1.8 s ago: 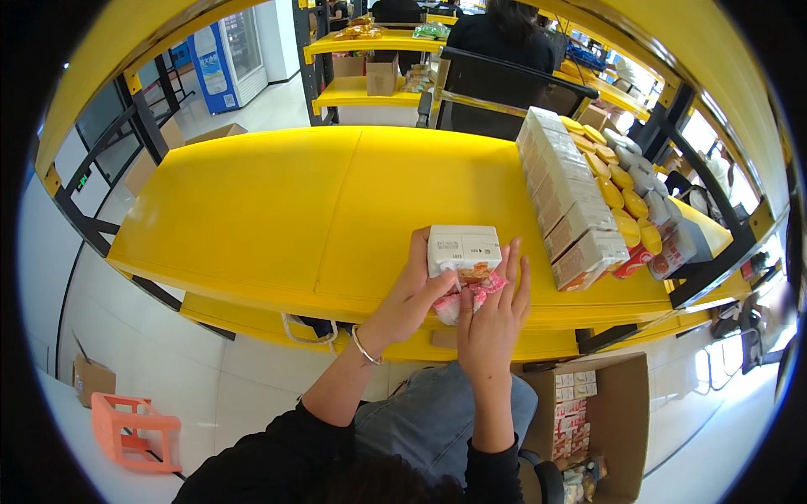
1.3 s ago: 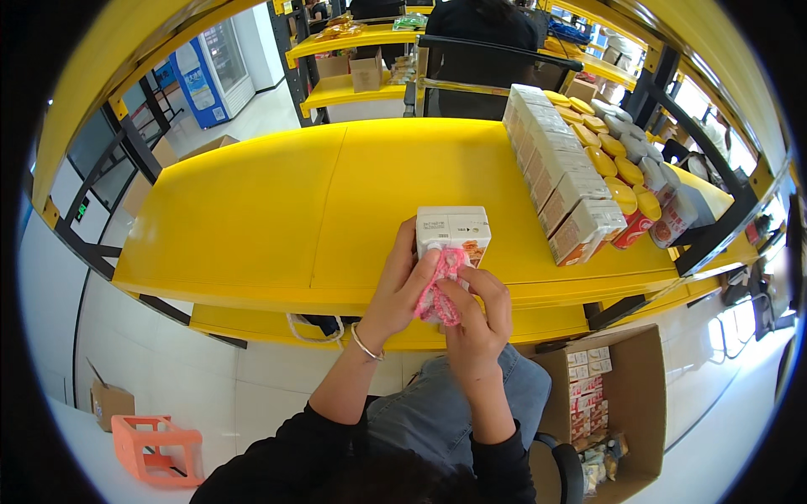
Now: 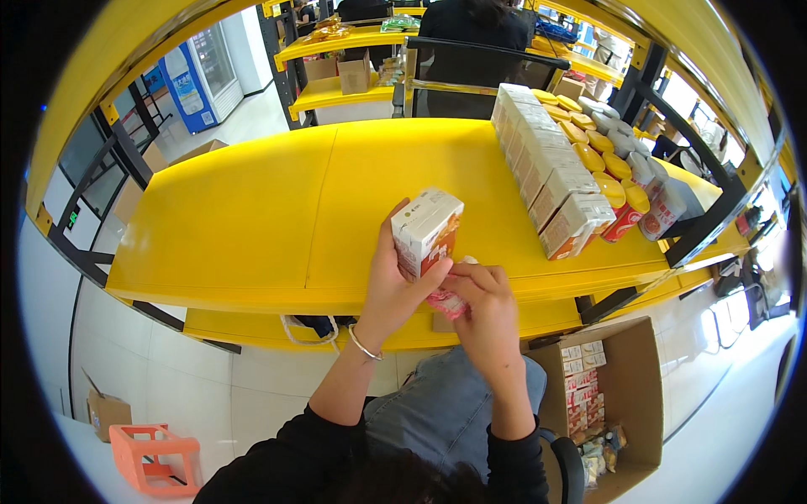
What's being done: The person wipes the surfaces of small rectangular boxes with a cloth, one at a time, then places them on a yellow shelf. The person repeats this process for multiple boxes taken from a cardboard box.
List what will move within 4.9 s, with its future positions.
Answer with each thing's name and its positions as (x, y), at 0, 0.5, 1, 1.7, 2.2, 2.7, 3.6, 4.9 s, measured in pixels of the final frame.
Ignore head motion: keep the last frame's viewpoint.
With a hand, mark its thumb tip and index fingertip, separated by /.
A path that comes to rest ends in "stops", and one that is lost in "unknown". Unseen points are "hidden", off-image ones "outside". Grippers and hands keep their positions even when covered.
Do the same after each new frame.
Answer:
white cloth with pink trim: (448, 299) (453, 231) (425, 273) (430, 291) (434, 288) (404, 294) (440, 193) (436, 166)
white and brown milk carton: (426, 233) (402, 242) (369, 239) (403, 224) (426, 224) (422, 216) (468, 119) (494, 102)
left hand: (440, 257)/(419, 213) (389, 234)/(391, 219) (352, 240)/(345, 221) (416, 221)/(395, 201) (401, 210)/(409, 190) (397, 235)/(404, 202) (451, 111)/(462, 125) (471, 103)/(464, 94)
right hand: (462, 300)/(447, 268) (456, 248)/(445, 221) (430, 267)/(428, 260) (429, 279)/(433, 285) (441, 280)/(438, 272) (423, 285)/(450, 234) (444, 157)/(480, 136) (460, 126)/(468, 120)

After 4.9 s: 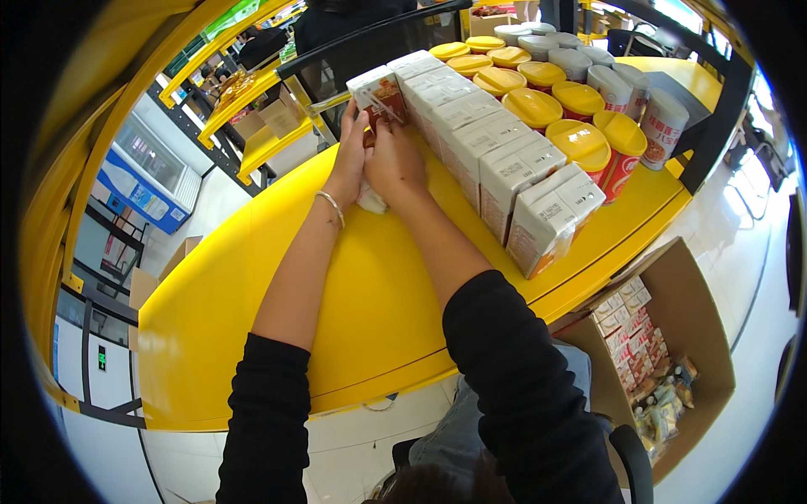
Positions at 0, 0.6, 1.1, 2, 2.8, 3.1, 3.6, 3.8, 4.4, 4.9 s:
white cloth with pink trim: (369, 195) (345, 202) (646, 396) (587, 422) (581, 419) (579, 419) (587, 420) (604, 422) (635, 381) (667, 407)
white and brown milk carton: hidden hidden hidden hidden (587, 396) (587, 396) (589, 399) (597, 403) (633, 344) (674, 339)
left hand: (367, 108)/(363, 98) (299, 126)/(308, 124) (403, 229)/(408, 168) (608, 382)/(606, 381) (590, 405)/(586, 399) (585, 407)/(586, 398) (590, 409)/(587, 398) (593, 416)/(595, 401) (624, 367)/(646, 345) (666, 400)/(695, 385)
right hand: (373, 138)/(382, 124) (342, 169)/(349, 167) (655, 373)/(652, 357) (587, 412)/(586, 413) (586, 405)/(580, 404) (584, 406)/(580, 405) (588, 406)/(586, 400) (603, 411)/(598, 402) (639, 364)/(642, 347) (677, 372)/(675, 344)

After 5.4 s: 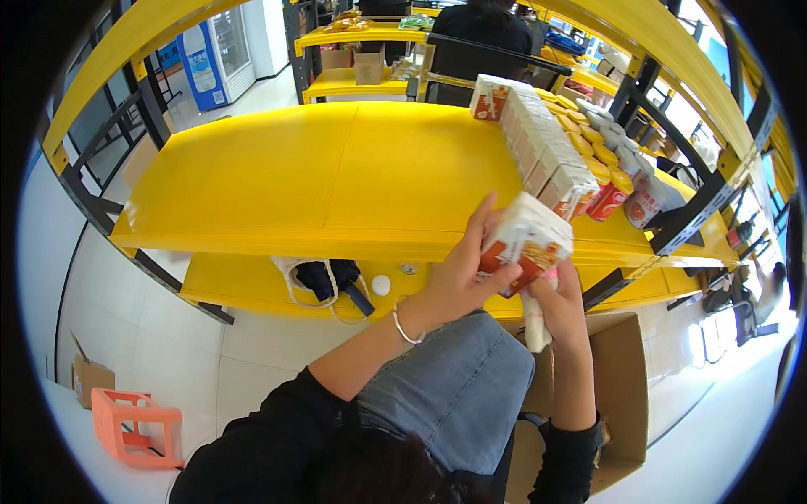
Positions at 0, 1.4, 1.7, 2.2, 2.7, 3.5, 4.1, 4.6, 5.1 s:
white cloth with pink trim: (537, 315) (452, 230) (456, 213) (481, 227) (441, 224) (447, 216) (423, 198) (426, 211) (446, 211)
white and brown milk carton: (526, 243) (434, 194) (432, 189) (422, 185) (423, 180) (407, 194) (377, 191) (380, 165) (394, 170)
left hand: (515, 268)/(496, 205) (424, 195)/(420, 170) (419, 181)/(418, 157) (407, 175)/(398, 150) (421, 192)/(408, 157) (409, 206)/(398, 175) (351, 170)/(372, 156) (371, 145)/(365, 133) (418, 178)/(379, 147)
right hand: (529, 280)/(533, 240) (458, 221)/(466, 198) (454, 222)/(468, 199) (491, 234)/(490, 209) (453, 243)/(461, 220) (464, 213)/(465, 186) (423, 187)/(420, 191) (435, 199)/(423, 192) (470, 197)/(451, 180)

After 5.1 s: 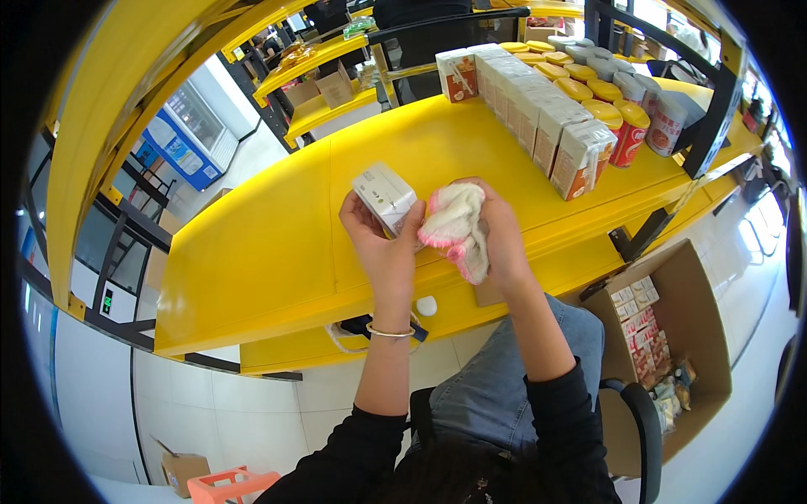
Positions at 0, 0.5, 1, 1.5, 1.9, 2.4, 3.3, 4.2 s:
white cloth with pink trim: (456, 228) (412, 252) (407, 232) (449, 161) (442, 151) (438, 142) (441, 177) (645, 405)
white and brown milk carton: (387, 199) (382, 200) (403, 177) (459, 105) (453, 86) (446, 75) (442, 78) hidden
left hand: (413, 204)/(358, 185) (350, 236)/(334, 205) (395, 205)/(382, 172) (453, 123)/(440, 107) (449, 100)/(436, 86) (445, 94)/(432, 81) (401, 77)/(401, 80) (645, 351)/(655, 349)
right hand: (476, 203)/(449, 191) (429, 246)/(410, 229) (426, 253)/(424, 209) (461, 158)/(473, 128) (456, 121)/(468, 102) (454, 114)/(465, 96) (449, 194)/(454, 178) (654, 385)/(650, 385)

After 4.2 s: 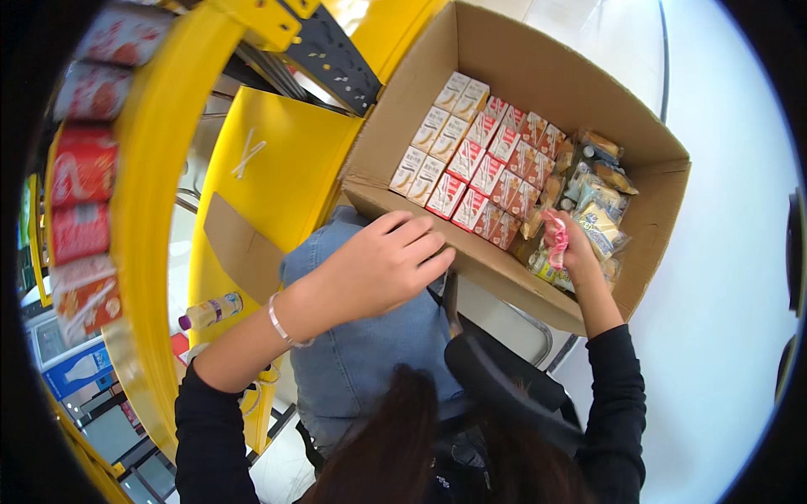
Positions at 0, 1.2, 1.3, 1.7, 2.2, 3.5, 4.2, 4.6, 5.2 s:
white cloth with pink trim: (556, 242) (507, 264) (509, 263) (508, 264) (508, 267) (511, 250) (229, 417) (183, 395) (115, 402)
white and brown milk carton: (488, 222) (488, 222) (488, 222) (488, 222) (498, 221) (502, 201) (138, 365) (123, 358) (124, 354)
left hand: (426, 274)/(449, 254) (497, 233)/(495, 232) (495, 235)/(492, 233) (494, 235)/(491, 235) (498, 234)/(494, 233) (500, 219)/(491, 185) (166, 441)/(119, 442) (137, 414)/(109, 411) (132, 391)/(106, 377)
right hand: (552, 208)/(547, 211) (501, 246)/(497, 246) (502, 247)/(498, 247) (500, 240)/(498, 243) (501, 245)/(496, 249) (497, 224)/(490, 219) (179, 397)/(144, 374) (145, 378)/(116, 362) (92, 393)/(68, 380)

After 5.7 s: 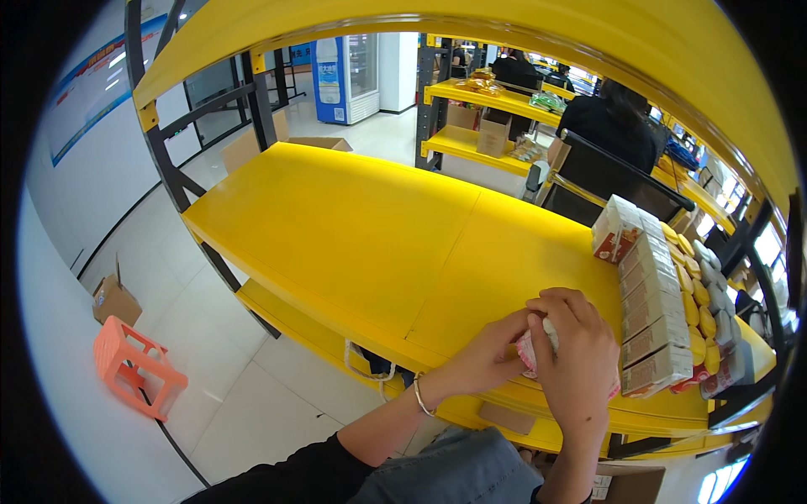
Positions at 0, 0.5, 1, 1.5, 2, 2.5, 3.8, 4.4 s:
white cloth with pink trim: (536, 346) (583, 367) (569, 402) (564, 375) (558, 397) (552, 418) (591, 332) (548, 313)
white and brown milk carton: (566, 348) (557, 349) (565, 346) (559, 339) (560, 343) (558, 343) (551, 341) (508, 332)
left hand: (530, 362)/(538, 329) (541, 364)/(551, 311) (544, 361)/(554, 310) (539, 358)/(550, 321) (536, 347)/(549, 322) (535, 345)/(546, 322) (541, 373)/(545, 311) (497, 346)/(507, 295)
right hand: (537, 321)/(543, 312) (603, 324)/(605, 296) (576, 386)/(608, 364) (559, 374)/(581, 357) (551, 410)/(570, 377) (558, 423)/(573, 396) (587, 354)/(596, 320) (545, 324)/(546, 295)

